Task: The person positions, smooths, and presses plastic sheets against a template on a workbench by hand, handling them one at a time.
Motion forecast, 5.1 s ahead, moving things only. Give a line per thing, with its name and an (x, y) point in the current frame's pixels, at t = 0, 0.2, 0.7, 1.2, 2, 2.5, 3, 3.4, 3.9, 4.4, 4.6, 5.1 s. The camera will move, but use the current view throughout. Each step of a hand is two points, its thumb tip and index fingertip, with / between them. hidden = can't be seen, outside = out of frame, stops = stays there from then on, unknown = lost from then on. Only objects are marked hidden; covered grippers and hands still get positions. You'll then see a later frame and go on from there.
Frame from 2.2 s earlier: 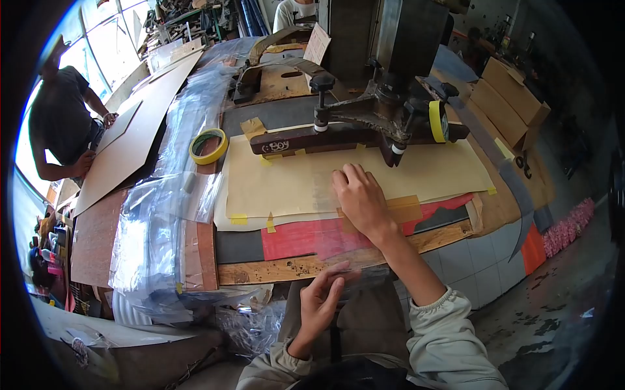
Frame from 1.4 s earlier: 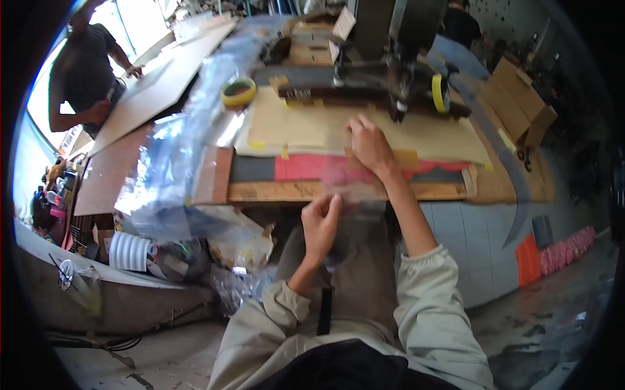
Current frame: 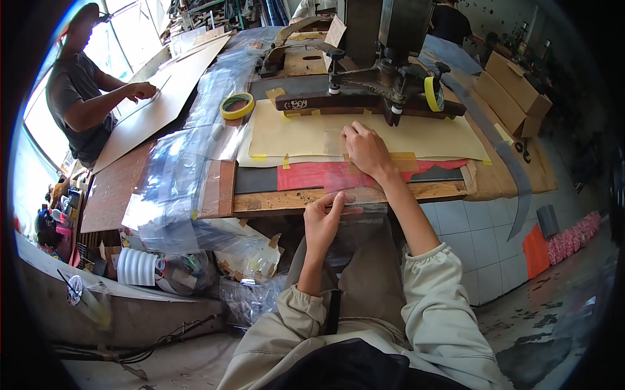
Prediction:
long clear plastic sheet: (348, 182) (348, 182) (347, 182) (348, 182) (347, 182) (347, 181) (361, 195) (364, 195) (359, 240) (351, 258) (320, 260) (315, 287)
left hand: (342, 192)/(351, 198) (342, 192)/(351, 198) (342, 192)/(351, 198) (342, 193)/(350, 199) (342, 192)/(351, 198) (342, 192)/(350, 198) (344, 187)/(353, 186) (341, 182)/(352, 178) (318, 180)/(334, 168) (296, 183)/(308, 163) (239, 199)/(248, 177) (148, 291)/(144, 282)

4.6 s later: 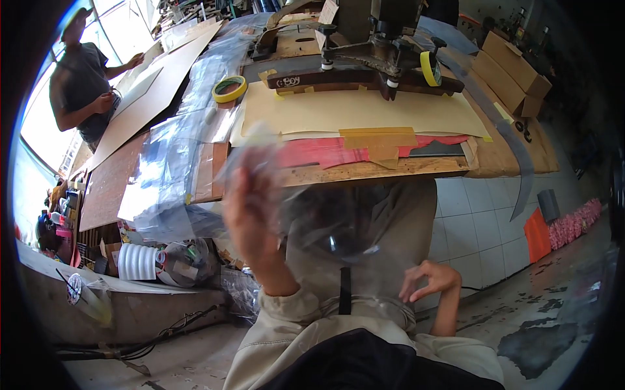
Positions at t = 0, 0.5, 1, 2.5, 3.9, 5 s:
long clear plastic sheet: (317, 239) (313, 269) (344, 249) (363, 201) stops
left hand: (229, 177)/(239, 154) (143, 282)/(138, 273) (195, 256)/(191, 248) (355, 207)/(363, 194) stops
right hand: (409, 299)/(402, 293) (434, 240)/(440, 236) (489, 227)/(494, 227) (342, 167)/(346, 151) (344, 156)/(341, 149) (339, 157)/(341, 146)

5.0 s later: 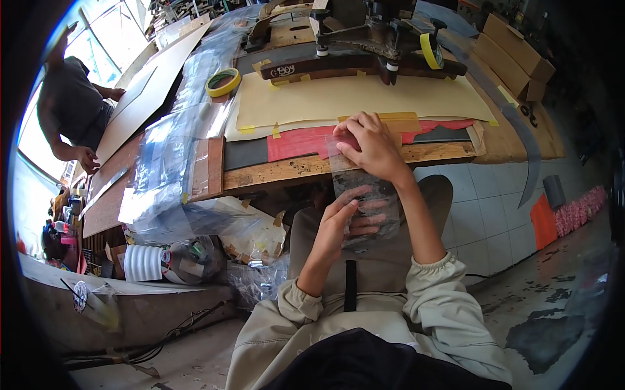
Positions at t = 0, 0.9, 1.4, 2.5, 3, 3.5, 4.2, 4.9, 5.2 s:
long clear plastic sheet: (363, 193) (361, 192) (360, 194) (361, 215) (365, 215) (362, 214) (376, 223) (344, 211) (349, 183)
left hand: (356, 199)/(367, 188) (353, 197)/(363, 187) (347, 195)/(364, 190) (345, 201)/(357, 199) (334, 194)/(364, 193) (317, 179)/(349, 171) (359, 213)/(372, 212) (315, 185)/(336, 182) (324, 126)/(303, 93)
right hand: (339, 146)/(340, 134) (336, 147)/(349, 132) (337, 144)/(341, 136) (359, 236)/(363, 229) (360, 241)/(366, 236) (377, 252)/(382, 250) (368, 255)/(371, 250) (351, 284)/(360, 274) (373, 181)/(394, 147)

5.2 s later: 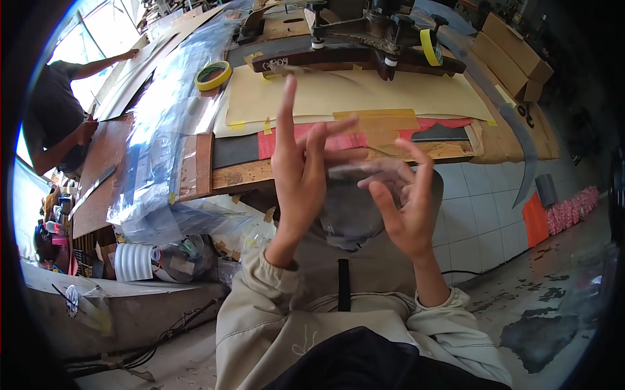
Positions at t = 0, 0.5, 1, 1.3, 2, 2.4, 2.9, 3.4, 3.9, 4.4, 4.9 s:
long clear plastic sheet: (347, 185) (348, 167) (346, 141) (346, 132) (340, 124) (343, 121) (343, 114) stops
left hand: (321, 123)/(298, 86) (325, 112)/(309, 81) (341, 135)/(339, 101) (337, 133)/(332, 99) (335, 141)/(335, 103) (336, 135)/(335, 97) (334, 125)/(333, 93) (333, 121)/(333, 90) (329, 119)/(331, 93) unknown
right hand: (372, 183)/(395, 146) (362, 151)/(362, 135) (355, 115)/(362, 103) (335, 115)/(347, 95) (327, 136)/(345, 98) (327, 126)/(344, 92) (328, 115)/(344, 84) (328, 111)/(343, 81) stops

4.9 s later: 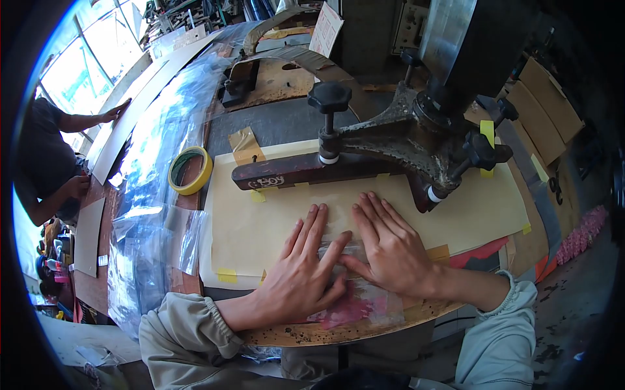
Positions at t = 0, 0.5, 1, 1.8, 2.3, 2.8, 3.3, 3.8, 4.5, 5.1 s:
long clear plastic sheet: (359, 265) (358, 267) (356, 271) (356, 271) (356, 270) (356, 270) (356, 270) (355, 272) (356, 271) (357, 283)
left hand: (342, 276)/(346, 233) (344, 279)/(343, 229) (361, 343)/(364, 299) (360, 344)/(360, 303) (360, 343)/(360, 304) (360, 343)/(360, 304) (362, 342)/(353, 304) unknown
right hand: (340, 257)/(363, 208) (341, 262)/(361, 209) (340, 329)/(344, 288) (339, 308)/(348, 291) (339, 306)/(349, 291) (340, 305)/(348, 289) (340, 305)/(344, 289) (340, 305)/(348, 289) (340, 304)/(348, 290) (355, 268)/(355, 267)

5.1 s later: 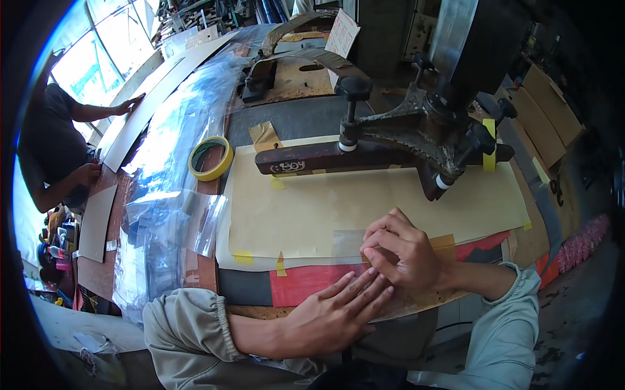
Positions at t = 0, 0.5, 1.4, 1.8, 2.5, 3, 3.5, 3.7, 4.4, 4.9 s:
long clear plastic sheet: (371, 263) (370, 283) (374, 284) (372, 274) (368, 264) stops
left hand: (369, 329)/(387, 288) (356, 363)/(396, 331) (367, 370)/(399, 339) (368, 344)/(396, 308) (361, 305)/(359, 272) (346, 261)/(344, 223) (347, 263)/(346, 222) (347, 263)/(341, 217) (348, 262)/(347, 219) (348, 262)/(347, 214)
right hand: (370, 249)/(370, 247) (372, 235)/(372, 222) (372, 235)/(371, 221) (365, 271)/(376, 234) (359, 254)/(371, 211) (359, 258)/(375, 218) (359, 259)/(376, 218) (360, 259)/(376, 218) (362, 258)/(376, 217) (360, 255)/(373, 212)

